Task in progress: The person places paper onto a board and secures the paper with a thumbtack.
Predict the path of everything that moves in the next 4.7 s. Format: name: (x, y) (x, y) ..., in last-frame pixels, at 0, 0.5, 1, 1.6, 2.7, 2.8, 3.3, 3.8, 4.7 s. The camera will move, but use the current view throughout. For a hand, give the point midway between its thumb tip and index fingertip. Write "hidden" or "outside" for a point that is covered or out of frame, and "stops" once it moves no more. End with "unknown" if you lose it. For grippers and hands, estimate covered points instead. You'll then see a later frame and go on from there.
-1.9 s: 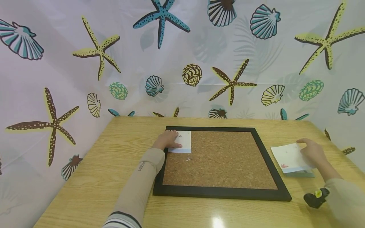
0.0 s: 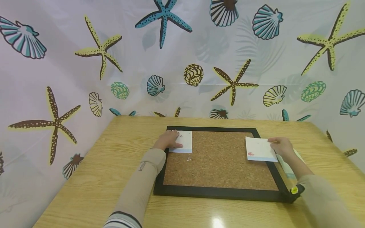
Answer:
white note paper with red picture and blue stripe: (261, 149) (254, 149) (248, 147) (241, 146) (235, 145) (234, 144) (230, 144) (226, 143) (220, 143)
right hand: (267, 142) (261, 142) (255, 141) (249, 140) (243, 138) (242, 137) (239, 137) (235, 136) (229, 136)

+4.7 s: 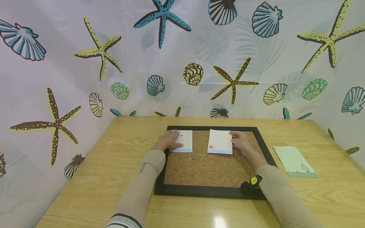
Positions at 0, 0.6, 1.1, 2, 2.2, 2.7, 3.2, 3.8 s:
white note paper with red picture and blue stripe: (220, 142) (216, 139) (211, 140) (205, 140) stops
right hand: (229, 135) (225, 133) (219, 134) (215, 133) (213, 133) (213, 132) (212, 133) (208, 135)

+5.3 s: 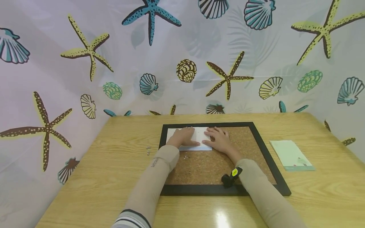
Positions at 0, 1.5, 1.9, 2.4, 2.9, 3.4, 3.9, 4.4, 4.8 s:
small metal thumbtack: (148, 153) (148, 153) (148, 153) (148, 153) (149, 152) (149, 151) (162, 145) (174, 138) (184, 133)
left hand: (197, 134) (179, 133) (160, 140) (151, 149) (150, 149) (151, 150) (150, 148) (167, 136) (183, 134)

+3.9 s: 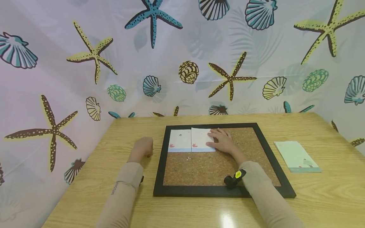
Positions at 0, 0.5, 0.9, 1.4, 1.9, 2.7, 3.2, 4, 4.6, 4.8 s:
small metal thumbtack: (164, 146) (177, 139) (186, 134) (198, 134) (203, 131) hidden hidden hidden hidden hidden
left hand: (153, 149) (170, 137) (186, 135) (200, 133) stops

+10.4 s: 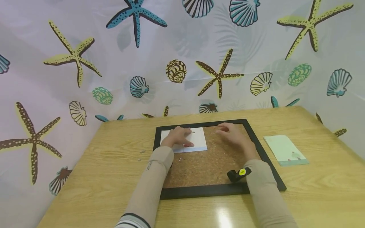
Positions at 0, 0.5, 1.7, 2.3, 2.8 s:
right hand: (217, 128) (236, 126) (273, 140) (275, 142) (285, 138)

